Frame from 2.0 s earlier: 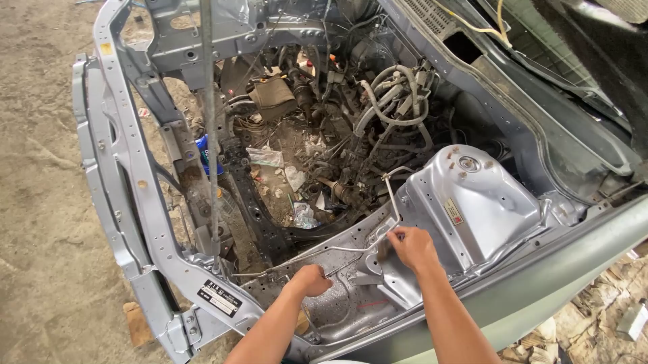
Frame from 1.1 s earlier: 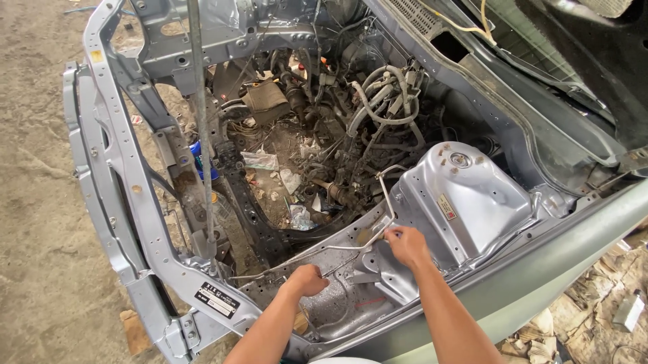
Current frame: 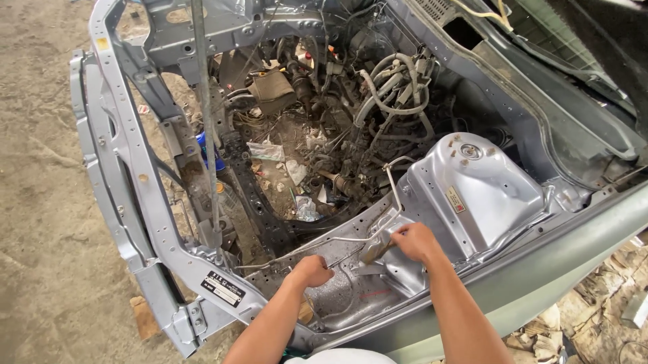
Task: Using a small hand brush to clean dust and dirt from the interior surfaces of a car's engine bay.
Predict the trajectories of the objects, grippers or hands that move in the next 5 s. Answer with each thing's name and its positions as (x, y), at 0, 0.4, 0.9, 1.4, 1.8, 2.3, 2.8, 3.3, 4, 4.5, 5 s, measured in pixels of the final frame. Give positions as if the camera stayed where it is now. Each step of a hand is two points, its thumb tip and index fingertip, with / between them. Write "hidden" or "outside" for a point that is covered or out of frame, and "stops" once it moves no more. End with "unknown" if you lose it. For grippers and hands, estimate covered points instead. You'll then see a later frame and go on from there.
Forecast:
small paintbrush with purple handle: (384, 248) (391, 244) (390, 257) (377, 258) (383, 244) (385, 239) (390, 232) (385, 252) (384, 260) (383, 255) (381, 253)
left hand: (332, 274)/(326, 273) (333, 274)/(326, 272) (336, 272)/(328, 270) (335, 274)/(329, 272) (333, 274)/(328, 272) (334, 275)/(328, 273) (330, 273)/(326, 274) (327, 278)/(318, 277) (320, 292)/(315, 286) (312, 298)/(311, 297) (289, 280)/(289, 277)
right hand: (394, 238)/(392, 240) (395, 236)/(397, 238) (391, 246)/(395, 249) (380, 247)/(381, 251) (385, 239)/(389, 242) (388, 235)/(387, 237) (393, 228)/(394, 227) (389, 244)/(390, 246) (385, 263)/(388, 255) (384, 254)/(392, 250) (381, 252)/(384, 251)

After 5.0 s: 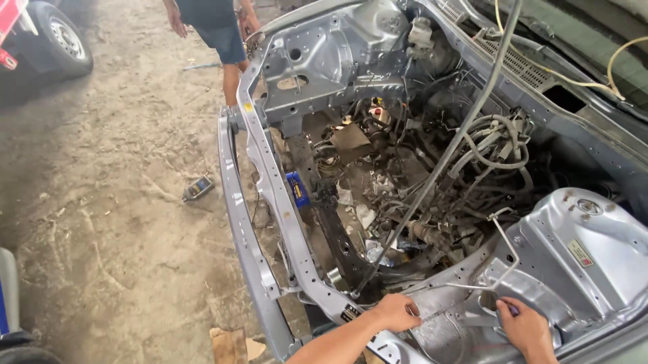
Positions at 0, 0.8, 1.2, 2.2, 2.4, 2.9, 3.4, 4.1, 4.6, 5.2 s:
small paintbrush with purple handle: (498, 304) (428, 304) (399, 312) (395, 314) (396, 312) (391, 324) (395, 310) (398, 315) (405, 303) (406, 307)
left hand: (424, 321)/(417, 318) (400, 277)/(389, 286) (399, 259)/(390, 280) (398, 257)/(392, 280) (398, 258)/(391, 281) (394, 257)/(392, 283) (396, 257)/(392, 284) stops
right hand: (500, 304)/(500, 303) (433, 301)/(433, 304) (395, 315)/(395, 315) (393, 319)/(391, 316) (391, 312)/(389, 308) (385, 329)/(376, 322) (393, 307)/(399, 313) (398, 316)/(397, 317) (399, 302)/(397, 296) (403, 311)/(402, 302)

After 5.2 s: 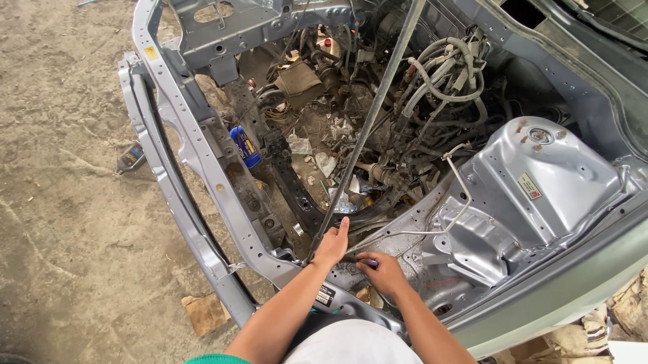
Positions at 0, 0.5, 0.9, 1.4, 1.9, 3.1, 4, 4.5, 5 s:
small paintbrush with purple handle: (360, 261) (365, 255) (363, 254) (368, 253) (387, 246) (431, 256) (401, 262) (403, 249) (392, 242)
left hand: (349, 216)/(345, 237) (348, 216)/(346, 239) (350, 217)/(347, 240) (351, 218)/(348, 241) (351, 218)/(349, 240) (366, 231)/(352, 245) (368, 233)/(353, 247) (366, 234)/(352, 246) (365, 237)/(353, 247)
right hand: (357, 265)/(357, 257) (362, 255)/(363, 251) (361, 259)/(363, 255) (368, 252)/(371, 250) (382, 243)/(390, 252) (439, 264)/(442, 267) (406, 259)/(406, 270) (414, 246)/(411, 251) (398, 239)/(396, 245)

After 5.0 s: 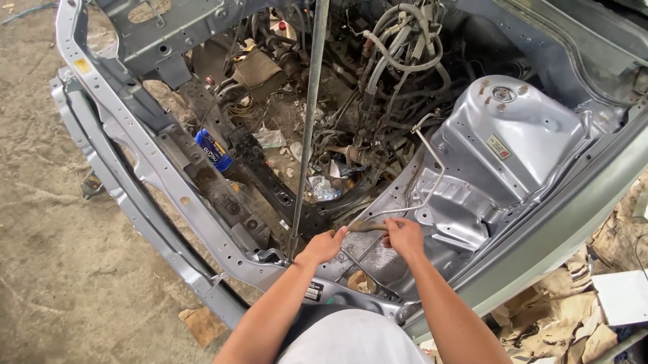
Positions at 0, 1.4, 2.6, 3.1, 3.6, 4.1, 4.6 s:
small paintbrush with purple handle: (375, 226) (395, 231) (399, 234) (430, 217) (464, 230) (444, 247) (432, 255)
left hand: (347, 227)/(338, 237) (334, 256)/(333, 253) (367, 253)/(368, 247) (421, 231)/(419, 231) (454, 236)/(443, 239) (438, 250)/(426, 261) (429, 258)/(414, 263)
right hand: (380, 224)/(379, 229) (394, 239)/(396, 243) (405, 245)/(399, 245) (458, 242)/(457, 245) (535, 216)/(574, 216) (532, 215)/(575, 213) (524, 218)/(575, 205)

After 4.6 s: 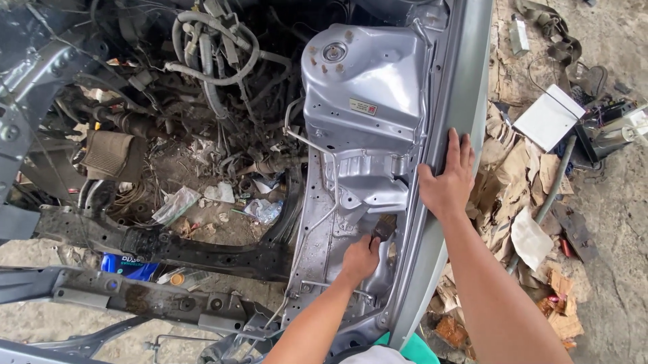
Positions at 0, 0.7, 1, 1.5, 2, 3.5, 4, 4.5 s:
small paintbrush with purple handle: (381, 232) (380, 229) (361, 240) (348, 251) (348, 229) (344, 249) (352, 231) (341, 238)
left hand: (379, 239)/(372, 248) (377, 236)/(370, 235) (361, 248)/(355, 253) (344, 259)/(340, 265) (352, 242)/(344, 238) (341, 281)/(341, 275) (332, 286)/(335, 278) (332, 290)/(334, 281)
right hand: (424, 168)/(455, 129) (386, 197)/(389, 201) (390, 194)/(392, 200) (391, 194)/(392, 200) (385, 215)/(381, 213) (344, 252)/(348, 248) (345, 254)/(353, 238) (335, 260)/(341, 248)

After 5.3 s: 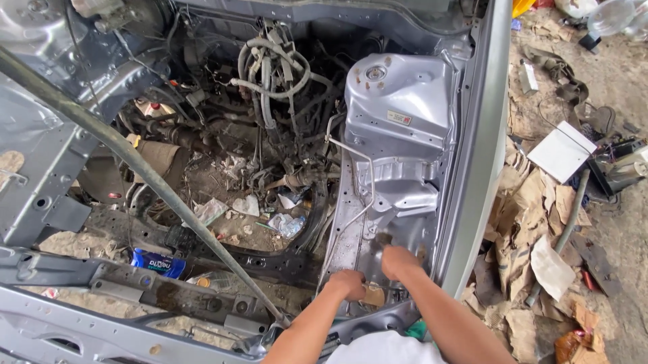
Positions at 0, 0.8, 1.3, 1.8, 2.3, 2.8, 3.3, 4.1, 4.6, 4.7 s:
small paintbrush with purple handle: (385, 244) (402, 228) (395, 238) (389, 247) (382, 257) (370, 255) (359, 253) (368, 252) (375, 236) (372, 232)
right hand: (399, 268)/(391, 262) (403, 242)/(405, 246) (386, 268)/(393, 266) (392, 258)/(396, 260) (375, 264)/(383, 272) (401, 261)/(394, 268) (380, 258)/(376, 253) (372, 255)/(375, 252) (381, 238)/(383, 235) (380, 236)/(378, 231)

